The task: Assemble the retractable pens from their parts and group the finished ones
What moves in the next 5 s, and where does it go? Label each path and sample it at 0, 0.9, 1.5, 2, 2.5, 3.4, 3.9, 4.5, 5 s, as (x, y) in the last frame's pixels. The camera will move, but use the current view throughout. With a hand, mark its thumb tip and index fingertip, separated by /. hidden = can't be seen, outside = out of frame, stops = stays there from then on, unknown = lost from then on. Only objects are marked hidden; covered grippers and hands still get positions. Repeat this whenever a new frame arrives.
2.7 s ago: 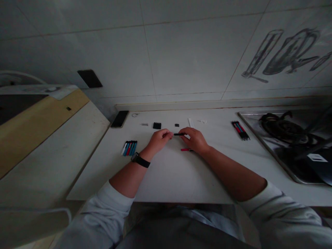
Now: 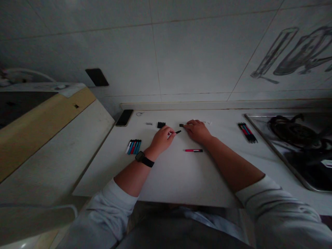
black pen grip section with silver tip: (177, 132) (178, 133) (178, 135) stops
left hand: (174, 134)/(174, 135) (175, 135)/(175, 136) (175, 136)/(176, 134) (176, 136)/(178, 134) (179, 139)/(180, 136) stops
right hand: (187, 129)/(183, 127) (194, 130)/(191, 130) (191, 131)/(188, 131) (186, 133)/(187, 133) (186, 135)/(185, 134) (203, 131)/(199, 129) (205, 132)/(200, 131) (194, 138)/(193, 138) (199, 137)/(197, 138)

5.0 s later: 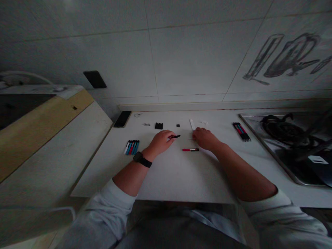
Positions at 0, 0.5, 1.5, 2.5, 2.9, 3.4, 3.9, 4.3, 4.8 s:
black pen grip section with silver tip: (176, 136) (175, 134) (177, 138) (171, 131) (173, 131) (176, 136) stops
red pen barrel with black clip: (190, 149) (190, 149) (190, 149) (190, 136) (193, 129) (187, 136) stops
thin white ink refill: hidden (191, 133) (186, 138) hidden hidden hidden hidden hidden hidden
left hand: (175, 139)/(176, 138) (173, 137)/(174, 135) (177, 140)/(178, 138) (169, 133)/(171, 132) (171, 133)/(172, 133) (174, 137)/(175, 136) (174, 136)/(174, 141) (175, 137)/(176, 133) (174, 136)/(174, 136)
right hand: (195, 137)/(194, 138) (189, 133)/(186, 134) (185, 139)/(178, 135) (188, 139)/(186, 139) (190, 130)/(188, 131) (186, 136)/(185, 136) stops

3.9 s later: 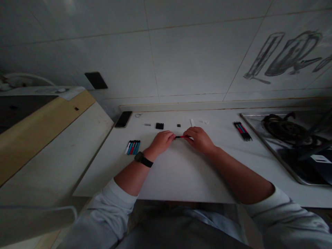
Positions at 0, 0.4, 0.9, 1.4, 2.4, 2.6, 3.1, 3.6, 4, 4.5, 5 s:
black pen grip section with silver tip: (178, 137) (177, 136) (178, 135) (177, 136) (178, 135) (178, 135) (175, 133) (180, 139) (188, 136) (200, 134) hidden
red pen barrel with black clip: (187, 137) (188, 136) (187, 136) (187, 135) (188, 134) (188, 135) (187, 130) (187, 130) (194, 126) (204, 122) (238, 119)
left hand: (175, 136)/(175, 141) (176, 137)/(177, 133) (175, 136)/(174, 136) (174, 134)/(173, 139) (175, 135)/(174, 138) (174, 135)/(174, 139) (173, 135)/(173, 135) (180, 145)/(179, 142) (178, 138)/(179, 136) stops
right hand: (186, 137)/(184, 138) (186, 136)/(184, 136) (185, 136)/(184, 136) (186, 136)/(184, 136) (186, 135)/(184, 135) (186, 135)/(184, 136) (189, 132)/(188, 130) (189, 129)/(190, 123) (196, 123)/(200, 120) (207, 117)/(210, 114) (235, 118)/(235, 117)

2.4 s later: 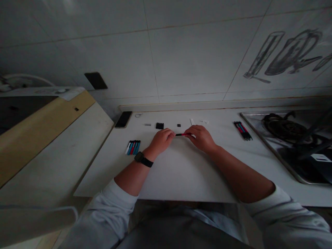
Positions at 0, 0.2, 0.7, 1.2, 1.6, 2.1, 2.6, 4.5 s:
black pen grip section with silver tip: (178, 135) (178, 135) (175, 133) (180, 139) (188, 136) (201, 134) hidden hidden
red pen barrel with black clip: (188, 134) (188, 135) (187, 130) (187, 129) (194, 126) (204, 122) (238, 118) hidden
left hand: (175, 134)/(175, 138) (174, 135)/(174, 139) (173, 135)/(173, 134) (180, 144)/(179, 141) (178, 138)/(179, 136) stops
right hand: (186, 135)/(184, 135) (186, 135)/(184, 136) (189, 131)/(188, 130) (189, 129)/(190, 122) (197, 122)/(200, 119) (207, 116)/(210, 113) (235, 117)/(235, 116) unknown

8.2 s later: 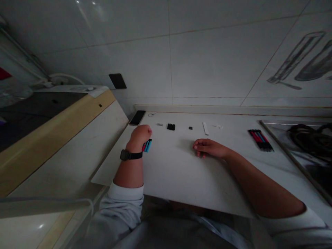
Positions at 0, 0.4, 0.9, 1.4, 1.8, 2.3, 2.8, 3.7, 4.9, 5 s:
light blue pen barrel with black clip: (149, 145) (149, 145) (156, 147) (182, 143) (189, 137) (191, 135) (189, 139) (190, 134) stops
left hand: (151, 134)/(151, 135) (149, 143)/(146, 143) (159, 145)/(157, 144) (181, 145)/(183, 143) (192, 142)/(192, 136) (193, 137)/(193, 135) (190, 140)/(191, 139) (193, 137)/(191, 135) stops
right hand: (194, 149)/(195, 150) (194, 148)/(194, 150) (194, 149)/(194, 150) (192, 149)/(191, 145) (193, 145)/(192, 144) (195, 143)/(194, 142) (197, 142)/(194, 142) (193, 143)/(194, 145) (226, 127)/(225, 127) (228, 125)/(228, 125)

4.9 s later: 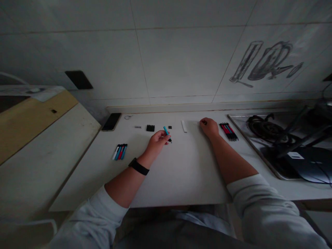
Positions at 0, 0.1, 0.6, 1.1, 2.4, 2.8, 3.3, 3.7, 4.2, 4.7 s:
light blue pen barrel with black clip: (168, 133) (167, 134) (171, 137) (173, 139) (183, 129) (180, 138) (180, 145) (179, 148) stops
left hand: (170, 136)/(169, 135) (170, 137)/(169, 135) (172, 141)/(172, 138) (173, 143)/(174, 141) (175, 144)/(175, 142) (169, 138)/(170, 137) (162, 134)/(164, 131) (141, 130)/(140, 123) (140, 132)/(141, 127) (141, 133)/(142, 134)
right hand: (202, 123)/(201, 123) (203, 121)/(203, 121) (183, 129)/(184, 128) (178, 135)/(178, 135) (184, 128)/(182, 128) (180, 140)/(178, 138) (181, 147)/(179, 147) (180, 149)/(179, 149) (177, 146)/(177, 146) (178, 145)/(175, 141)

